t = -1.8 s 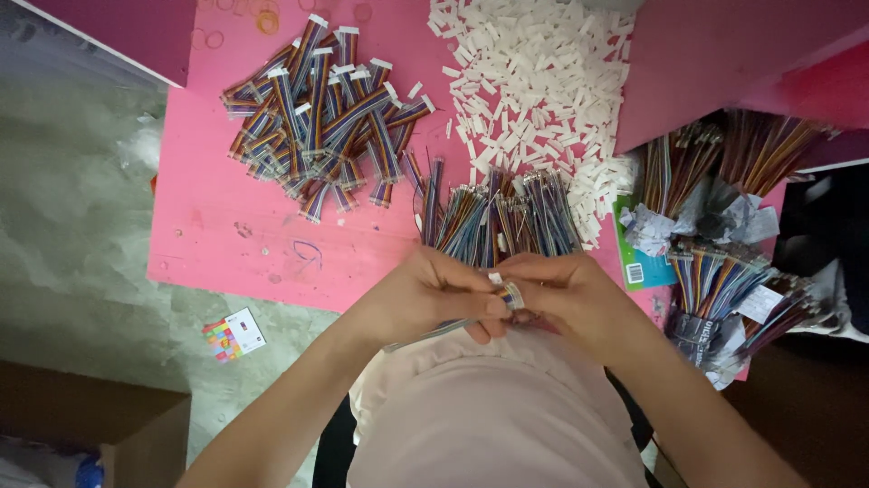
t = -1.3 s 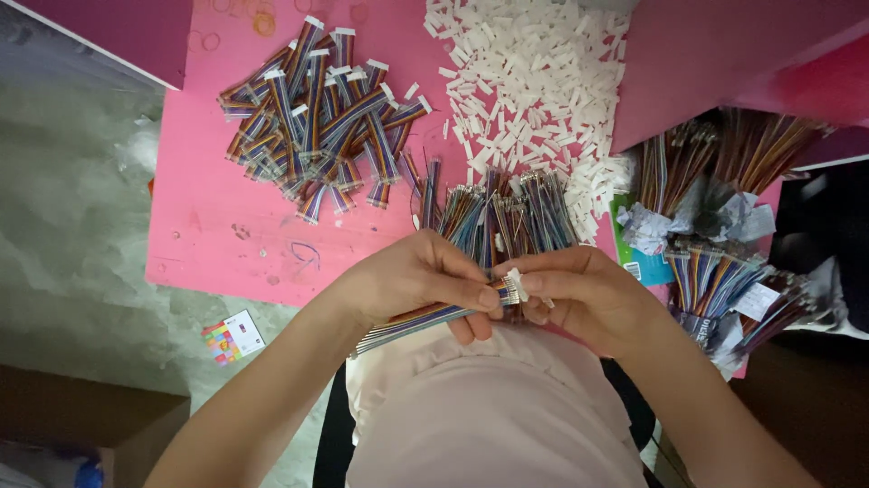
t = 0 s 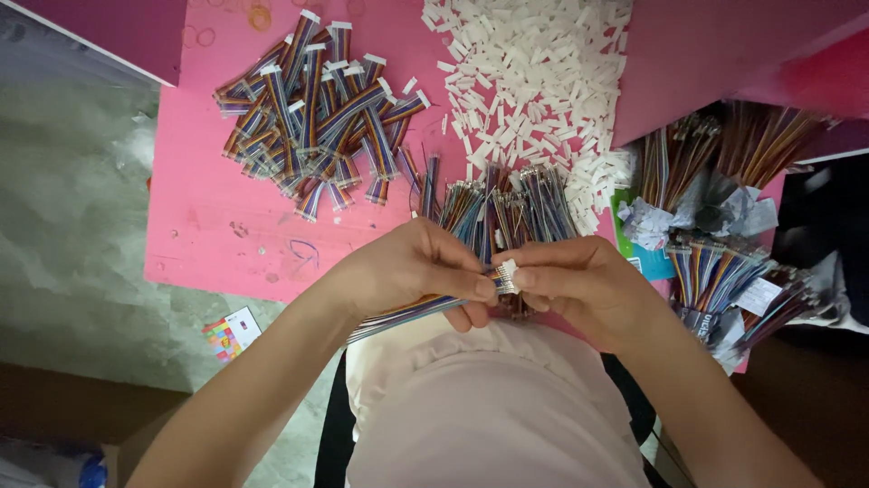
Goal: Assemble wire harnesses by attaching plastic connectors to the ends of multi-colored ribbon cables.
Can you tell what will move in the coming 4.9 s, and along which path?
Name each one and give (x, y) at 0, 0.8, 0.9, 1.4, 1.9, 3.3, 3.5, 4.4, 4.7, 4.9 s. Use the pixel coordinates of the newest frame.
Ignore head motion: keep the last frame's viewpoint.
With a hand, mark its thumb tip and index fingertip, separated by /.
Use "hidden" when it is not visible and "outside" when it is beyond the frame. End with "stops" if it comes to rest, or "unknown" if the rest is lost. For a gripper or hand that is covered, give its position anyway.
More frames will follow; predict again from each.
multicolored ribbon cable: (425, 306) (423, 306) (421, 303) (424, 308) (426, 311) (283, 91) hidden hidden hidden hidden
pile of ribbon cables with white connectors: (318, 119) (318, 119) (318, 119) (318, 119) (318, 119) (318, 119) (305, 84) (243, 55) (258, 55) (258, 55)
left hand: (486, 287)/(489, 297) (488, 286)/(486, 296) (489, 285)/(485, 297) (496, 287)/(491, 299) (495, 279)/(496, 296) (312, 81)/(313, 89) (338, 81)/(277, 41) (311, 88)/(230, 14) (426, 211)/(419, 202) (448, 261)/(426, 243)
right hand: (526, 276)/(505, 262) (529, 274)/(509, 258) (524, 273)/(510, 253) (523, 272)/(508, 262) (518, 269)/(510, 261) (525, 221)/(511, 216) (462, 231)/(456, 228) (460, 224)/(459, 219) (483, 254)/(488, 255) (482, 264)/(480, 270)

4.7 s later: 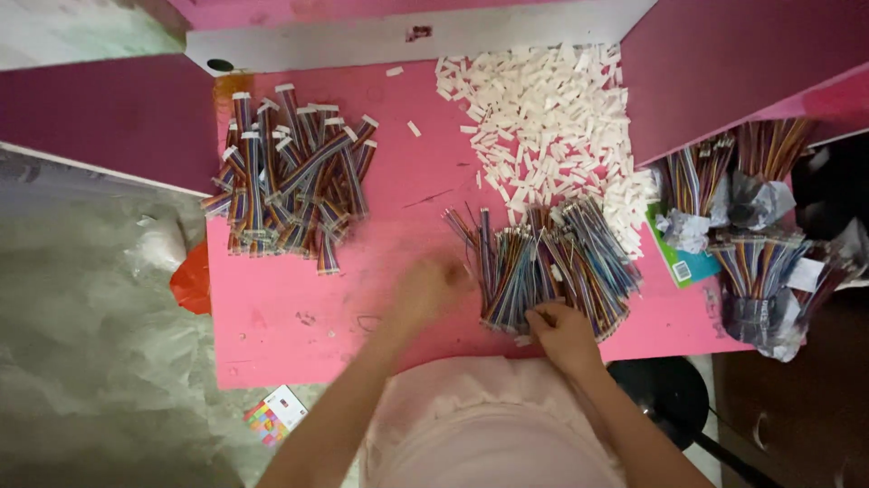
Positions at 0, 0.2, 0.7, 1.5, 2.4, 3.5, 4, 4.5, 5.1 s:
multicolored ribbon cable: hidden hidden hidden hidden (500, 268) (496, 354) (493, 357) (492, 352) (480, 340)
left hand: (468, 281)/(458, 273) (494, 325)/(469, 309) (497, 313)/(486, 308) (501, 316)/(493, 311) (517, 250)/(526, 259) (542, 317)/(543, 320) (543, 322)/(547, 329) (537, 307)/(545, 317) (526, 302)/(535, 309)
right hand: (530, 315)/(534, 314) (531, 325)/(528, 329) (527, 324)/(522, 328) (519, 323)/(519, 331) (523, 342)/(531, 356) (568, 292)/(556, 318) (562, 289)/(536, 299) (560, 289)/(540, 297) (569, 292)/(546, 263)

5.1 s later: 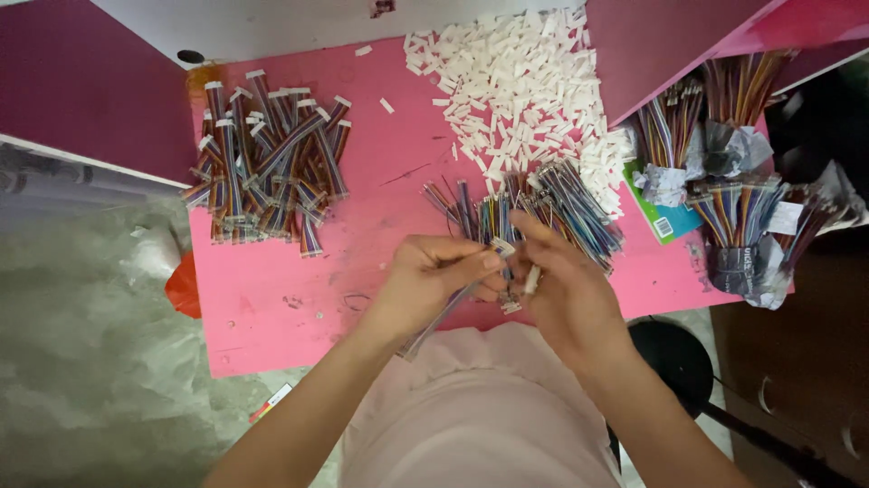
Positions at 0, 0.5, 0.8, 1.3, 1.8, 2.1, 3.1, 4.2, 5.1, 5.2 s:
multicolored ribbon cable: (452, 302) (456, 330) (457, 321) (445, 327) (447, 323) (445, 321) (439, 329) (435, 276) (377, 201) (375, 202)
white plastic connector: (532, 279) (514, 280) (512, 271) (516, 297) (517, 297) (514, 297) (501, 293) (490, 259) (413, 217) (411, 217)
left hand: (493, 259)/(504, 267) (508, 301)/(518, 308) (501, 288)/(514, 294) (499, 308)/(499, 317) (500, 308)/(497, 319) (497, 307)/(497, 316) (496, 304)/(493, 315) (471, 273)/(466, 277) (397, 225)/(393, 209) (400, 225)/(396, 209)
right hand: (536, 246)/(513, 222) (526, 258)/(504, 259) (533, 259)/(518, 262) (536, 295)/(518, 285) (534, 296)/(515, 287) (534, 294)/(517, 284) (510, 299)/(501, 291) (500, 261)/(493, 257) (458, 81)/(474, 47) (465, 97)/(468, 71)

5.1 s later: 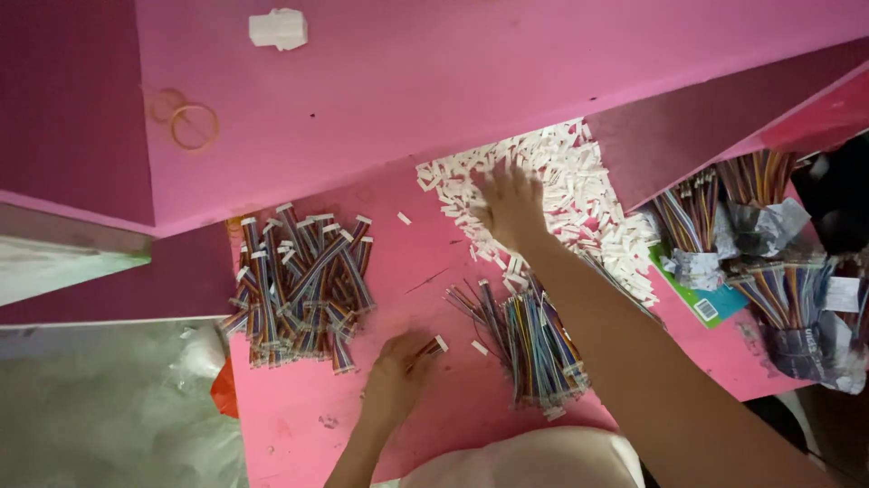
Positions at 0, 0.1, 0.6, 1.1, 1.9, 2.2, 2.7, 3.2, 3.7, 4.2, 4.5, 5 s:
multicolored ribbon cable: (405, 366) (402, 370) (400, 439) stops
handful of white plastic connectors: hidden hidden hidden (572, 231) (561, 283) (538, 373) (550, 392) (603, 413) (588, 420) (580, 430) (573, 396) (556, 414)
multicolored ribbon cable: hidden hidden hidden hidden hidden (505, 272) (479, 329) (500, 444) (497, 462) (487, 458) (478, 446) (480, 463)
left hand: (425, 356)/(420, 337) (429, 356)/(424, 338) (475, 386)/(477, 371) (477, 355)/(471, 354) (458, 327)/(462, 304) (485, 362)/(494, 343) (490, 342)/(503, 341) (526, 392)/(537, 385) (531, 409)/(545, 406) (527, 401)/(542, 406) (512, 389)/(522, 388) (518, 420)/(530, 420)
right hand: (472, 204)/(484, 171) (480, 215)/(481, 190) (525, 196)/(540, 169) (587, 204)/(562, 192) (556, 241)/(532, 252) (510, 339)/(510, 358) (499, 404)/(508, 419) (568, 358)/(539, 375) (547, 367)/(537, 384) (541, 374)/(525, 382) (574, 347)/(533, 350) (534, 381)/(519, 378)

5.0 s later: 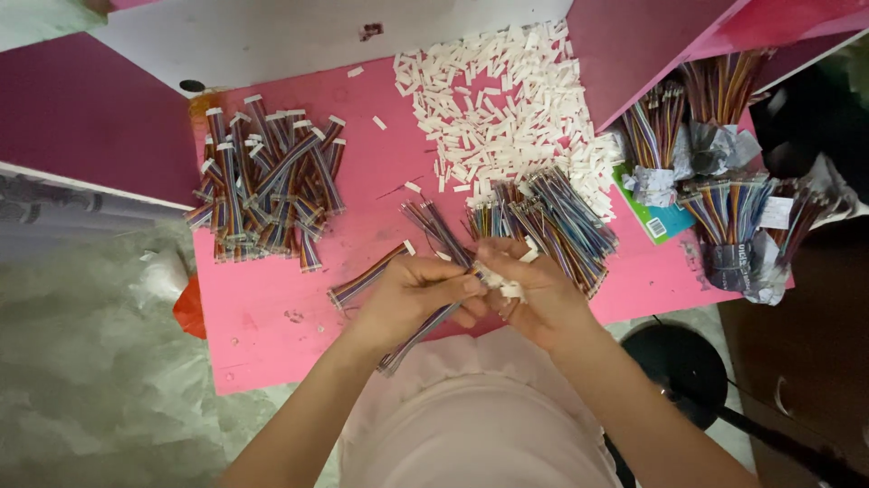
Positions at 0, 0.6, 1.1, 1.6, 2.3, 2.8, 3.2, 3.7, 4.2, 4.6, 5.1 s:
handful of white plastic connectors: (508, 282) (515, 288) (535, 296) (539, 296) (539, 284) (517, 275) (518, 280) (527, 267) (513, 267) (575, 255) (558, 297)
multicolored ribbon cable: (433, 321) (417, 324) (405, 328) (404, 323) (401, 324) (406, 317) (410, 311) (428, 293) (424, 292) (359, 284) (359, 284)
white plastic connector: hidden (478, 261) (485, 277) (488, 285) (483, 282) (475, 279) (474, 287) (477, 275) (464, 272) (410, 250) (410, 250)
left hand: (472, 282)/(483, 286) (469, 286)/(480, 291) (468, 292)/(473, 304) (468, 298)/(469, 310) (470, 296)/(469, 302) (466, 299)/(457, 310) (461, 299)/(461, 314) (457, 290)/(448, 302) (453, 283)/(445, 287) (481, 287)/(461, 273) (492, 284)/(483, 284)
right hand: (490, 251)/(476, 251) (499, 253)/(482, 260) (497, 280)/(482, 276) (504, 285)/(484, 278) (498, 282)/(486, 279) (479, 291)/(477, 282) (482, 293)/(474, 281) (485, 273)/(480, 272) (483, 274)/(477, 272) (566, 212)/(548, 217) (531, 264)/(522, 273)

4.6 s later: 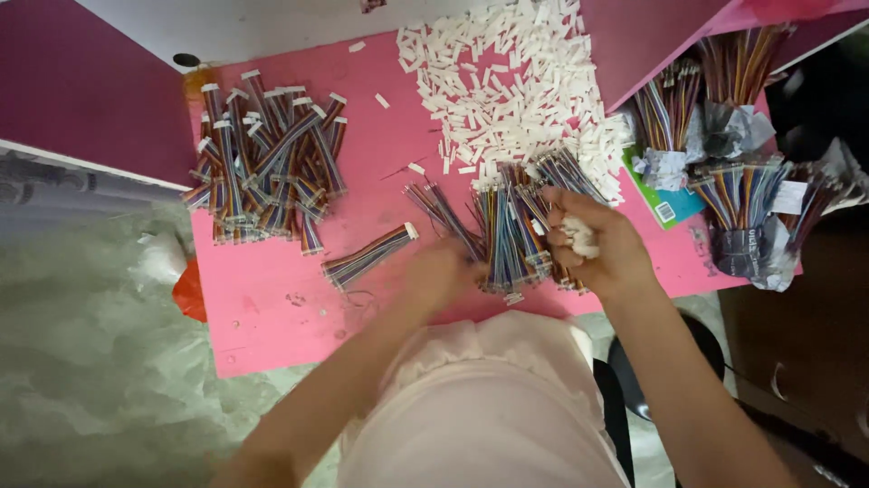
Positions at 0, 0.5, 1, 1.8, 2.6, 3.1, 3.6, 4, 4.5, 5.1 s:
handful of white plastic connectors: (580, 237) (561, 280) (558, 275) (553, 262) (545, 270) (540, 263) (538, 268) (529, 260) (550, 277) (545, 283)
multicolored ribbon cable: hidden (490, 244) (485, 199) (455, 287) (449, 294) (445, 289) (449, 284) (437, 289) (427, 296) (419, 302)
left hand: (483, 270)/(462, 256) (494, 267)/(485, 267) (496, 258)/(512, 251) (495, 239)/(503, 241) (493, 246)/(501, 249) (486, 233)/(499, 242) (487, 236)/(502, 245) (478, 243)/(491, 251) (477, 263)/(490, 273) (472, 277)/(477, 289)
right hand: (571, 193)/(553, 198) (534, 246)/(524, 256) (504, 271)/(499, 278) (519, 208)/(527, 243) (505, 217)/(484, 223) (506, 214)/(489, 226) (509, 213)/(487, 227) (526, 216)/(478, 208) (507, 258)/(499, 261) (509, 249)/(495, 253)

